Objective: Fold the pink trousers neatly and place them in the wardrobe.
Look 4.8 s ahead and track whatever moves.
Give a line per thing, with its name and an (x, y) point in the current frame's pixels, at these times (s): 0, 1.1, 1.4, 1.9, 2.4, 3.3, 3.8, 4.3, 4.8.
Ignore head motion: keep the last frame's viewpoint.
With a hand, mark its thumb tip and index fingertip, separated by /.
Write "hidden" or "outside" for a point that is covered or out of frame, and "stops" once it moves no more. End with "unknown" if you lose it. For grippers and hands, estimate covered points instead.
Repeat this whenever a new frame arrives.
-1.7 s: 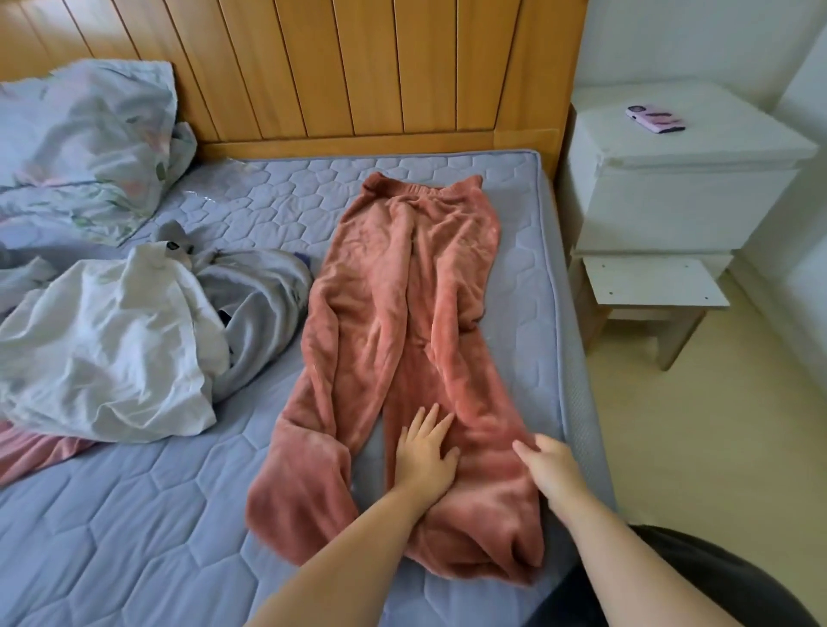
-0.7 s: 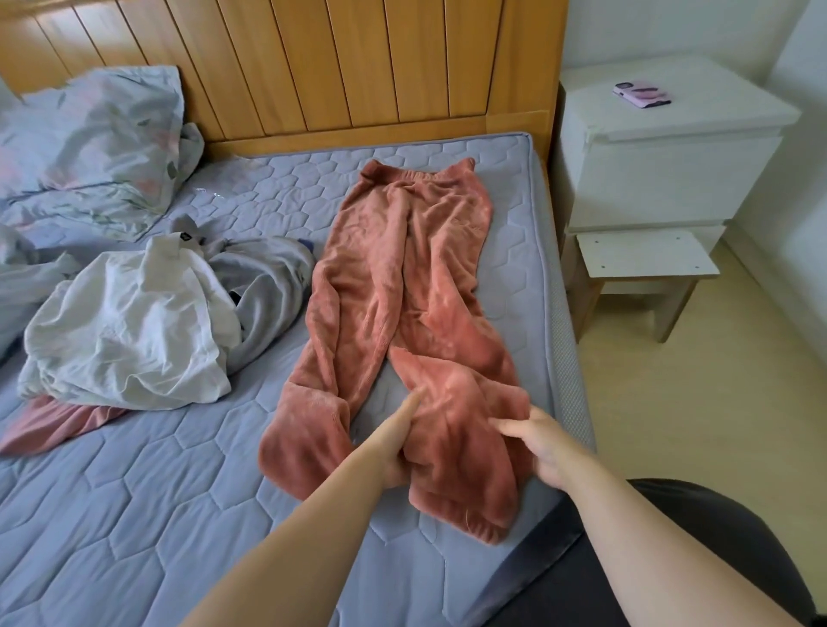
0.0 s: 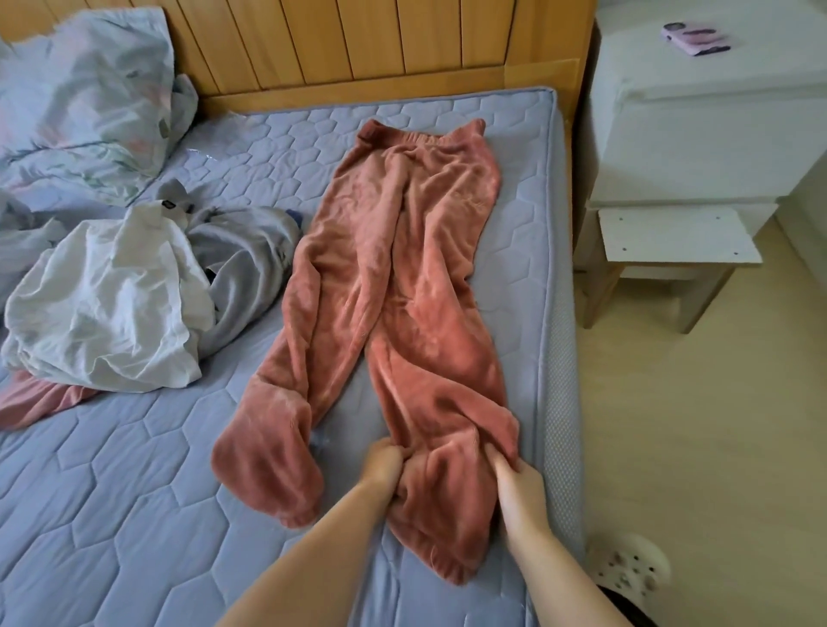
pink fleece trousers: (401, 310) (372, 378) (367, 388) (349, 404) (375, 381) (348, 390) (340, 390) (343, 369) (321, 381)
left hand: (409, 456)/(413, 449) (377, 578)/(363, 591) (390, 620)/(391, 579) (331, 621)/(377, 596) outside/(389, 590) (249, 492)/(252, 502) (283, 563)/(278, 512) (237, 531)/(242, 517) (195, 560)/(207, 556)
right hand: (484, 442)/(474, 457) (473, 607)/(479, 591) (418, 621)/(416, 617) (476, 616)/(478, 590) outside/(455, 573) (397, 615)/(426, 624) (356, 571)/(359, 526) (328, 530)/(312, 485) (297, 573)/(313, 508)

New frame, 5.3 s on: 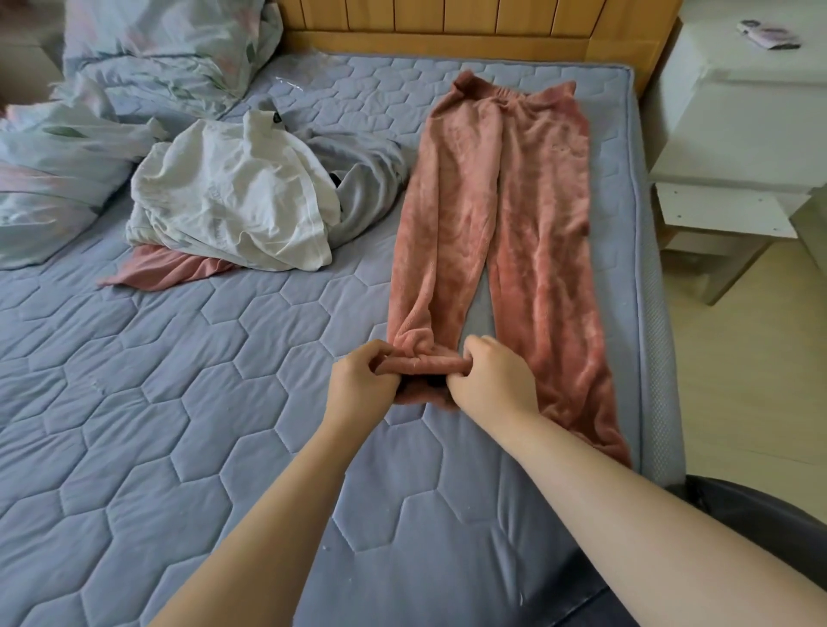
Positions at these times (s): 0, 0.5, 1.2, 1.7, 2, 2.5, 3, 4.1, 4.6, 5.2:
pink fleece trousers: (504, 246) (498, 256) (496, 253) (495, 252) (492, 245) (489, 250) (488, 255) (466, 259) stops
left hand: (392, 365)/(407, 360) (386, 451)/(406, 426) (438, 461)/(451, 444) (458, 488)/(467, 427) (442, 409)/(452, 418) (505, 408)/(498, 426) (534, 443)/(525, 446) (543, 278)/(536, 242) (544, 259)/(527, 240) (541, 267)/(522, 261)
right hand: (461, 367)/(473, 367) (472, 430)/(468, 418) (530, 465)/(532, 432) (533, 472)/(529, 414) (565, 439)/(548, 417) (591, 413)/(606, 408) (567, 425)/(577, 431) (597, 310)/(603, 282) (560, 225)/(556, 205) (557, 222)/(541, 213)

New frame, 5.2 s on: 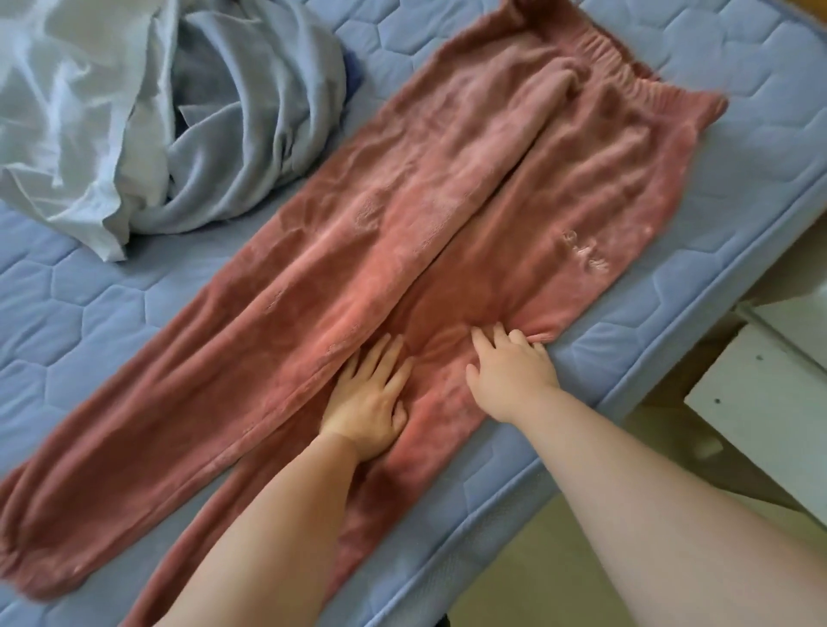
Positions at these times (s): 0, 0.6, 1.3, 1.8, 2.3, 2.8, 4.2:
pink fleece trousers: (381, 297) (381, 297) (411, 304) (425, 297) (458, 280) (437, 278) (412, 230)
left hand: (397, 406)/(403, 368) (555, 292)/(512, 253) (605, 321)/(605, 316) (639, 313)/(614, 250) (620, 320)/(633, 250) (573, 323)/(570, 301) (513, 204)/(515, 148)
right hand: (465, 359)/(474, 320) (541, 239)/(534, 201) (667, 220)/(631, 199) (658, 151)/(672, 143) (705, 213)/(657, 175) (703, 186)/(679, 198) (678, 20)/(667, 38)

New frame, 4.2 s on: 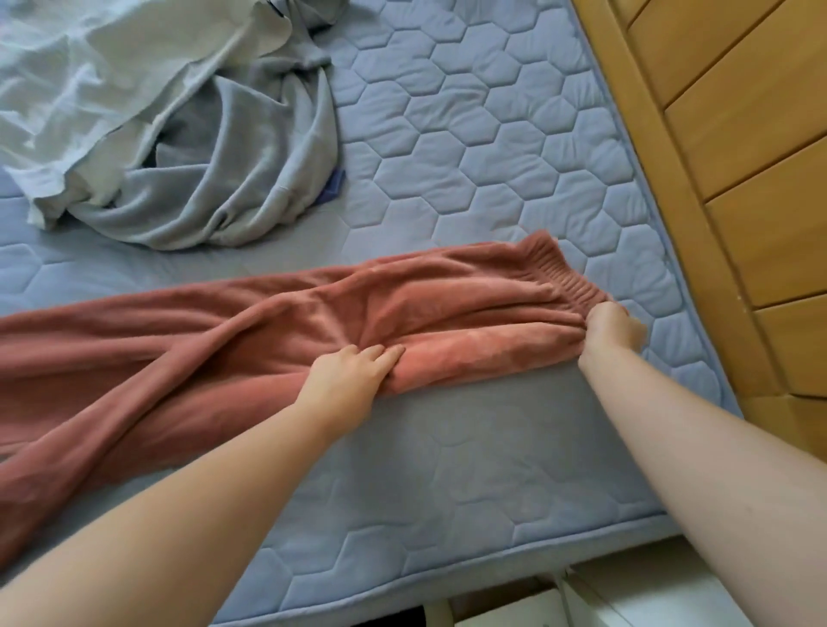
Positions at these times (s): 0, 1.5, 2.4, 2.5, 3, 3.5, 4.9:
pink fleece trousers: (265, 356) (242, 421) (213, 451) (216, 448) (209, 471) (251, 408) (134, 442)
left hand: (366, 383)/(402, 336) (22, 528)/(57, 465) (4, 540)/(53, 488) outside/(52, 486) outside outside outside
right hand: (604, 312)/(598, 316) (127, 499)/(125, 443) (136, 531)/(133, 500) (136, 534)/(141, 499) (56, 539)/(97, 504) (47, 442)/(59, 391) (90, 453)/(88, 416)

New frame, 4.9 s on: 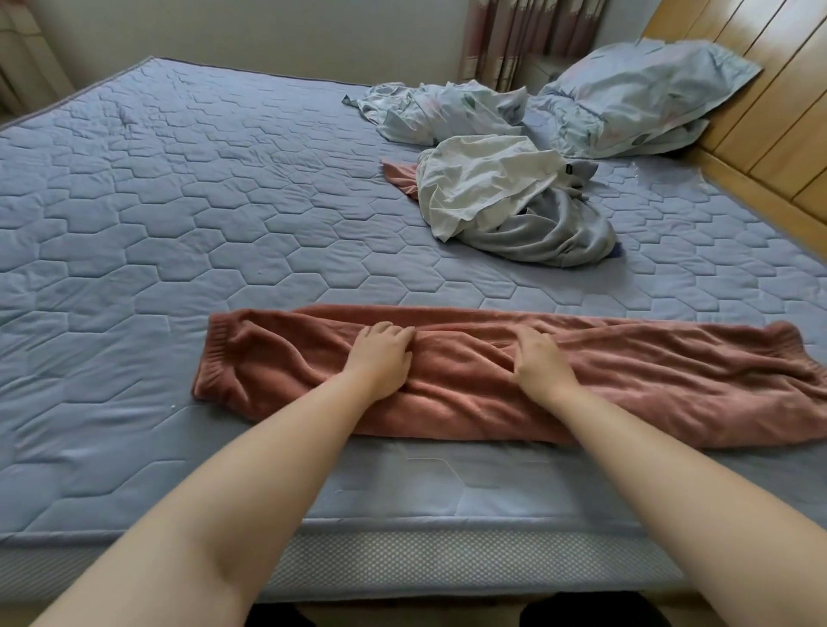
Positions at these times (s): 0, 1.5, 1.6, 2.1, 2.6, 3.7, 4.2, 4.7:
pink fleece trousers: (498, 378) (506, 368) (505, 366) (483, 380) (497, 380) (515, 379) stops
left hand: (406, 348)/(413, 323) (425, 295)/(428, 290) (430, 292)/(432, 286) (564, 361)/(554, 326) (558, 358)/(553, 322) (570, 370)/(580, 342) (571, 369)/(580, 339) (565, 361)/(579, 334)
right hand: (522, 348)/(508, 329) (550, 309)/(549, 309) (543, 299)/(543, 293) (618, 329)/(608, 314) (655, 313)/(651, 321) (713, 318)/(734, 304) (705, 325)/(730, 310) (665, 355)/(689, 340)

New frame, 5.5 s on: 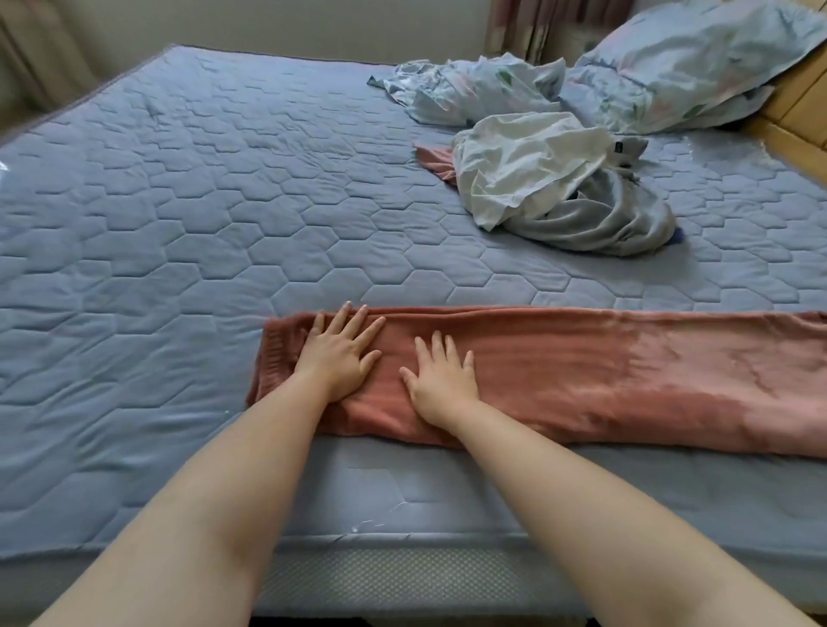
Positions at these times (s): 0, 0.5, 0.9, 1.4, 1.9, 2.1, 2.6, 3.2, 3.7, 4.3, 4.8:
pink fleece trousers: (569, 378) (537, 376) (554, 372) (665, 370) (661, 375) (658, 373) (662, 374) (584, 379) (558, 378) (549, 372) (548, 371)
left hand: (380, 347)/(383, 312) (293, 318)/(252, 307) (305, 334)/(307, 347) (528, 332)/(532, 335) (505, 344)/(496, 359) (510, 368)/(505, 340) (459, 347)/(424, 312) (273, 295)/(321, 320) (296, 306)/(270, 317) (298, 329)/(286, 333) (297, 333)/(262, 342)
right hand: (402, 365)/(420, 334) (369, 372)/(387, 337) (390, 359)/(401, 337) (619, 335)/(596, 351) (552, 346)/(548, 345) (559, 343)/(553, 347) (554, 354)/(555, 357) (431, 338)/(424, 351) (346, 387)/(319, 353) (374, 370)/(354, 357) (340, 388)/(360, 362)

